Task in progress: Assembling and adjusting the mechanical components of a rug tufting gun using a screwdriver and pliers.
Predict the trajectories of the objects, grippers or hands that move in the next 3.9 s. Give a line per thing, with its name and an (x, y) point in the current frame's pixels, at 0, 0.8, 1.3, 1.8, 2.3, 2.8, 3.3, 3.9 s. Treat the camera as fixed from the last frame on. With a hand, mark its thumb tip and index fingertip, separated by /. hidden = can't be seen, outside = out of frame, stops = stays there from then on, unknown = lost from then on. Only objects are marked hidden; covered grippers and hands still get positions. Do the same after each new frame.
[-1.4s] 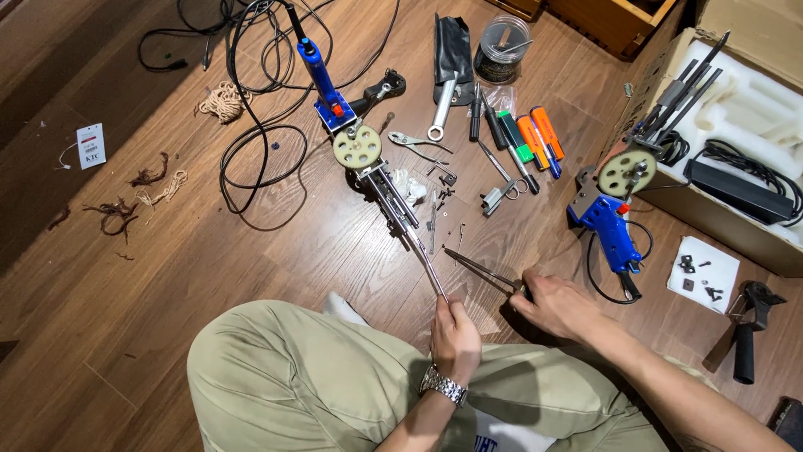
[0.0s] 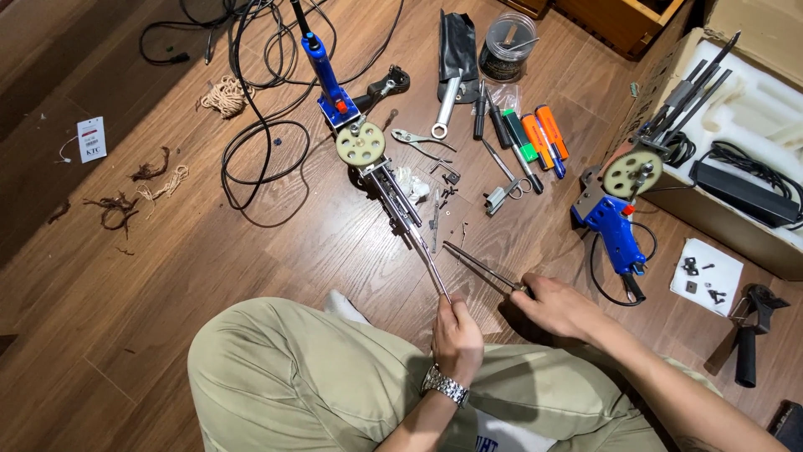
long thin metal forceps: (442, 288) (443, 289) (444, 289) (445, 289) (445, 292) (449, 294) (465, 300) (454, 291)
left hand: (454, 299)/(440, 294) (454, 299)/(441, 294) (455, 301)/(443, 294) (456, 297)/(443, 293) (456, 300)/(455, 293) (465, 299)/(471, 312) (488, 324)/(488, 320) (473, 289)/(438, 289)
right hand: (510, 293)/(526, 301) (503, 279)/(505, 268) (499, 291)/(499, 284) (471, 270)/(481, 273) (391, 142)/(396, 148) (372, 145)/(369, 150) stops

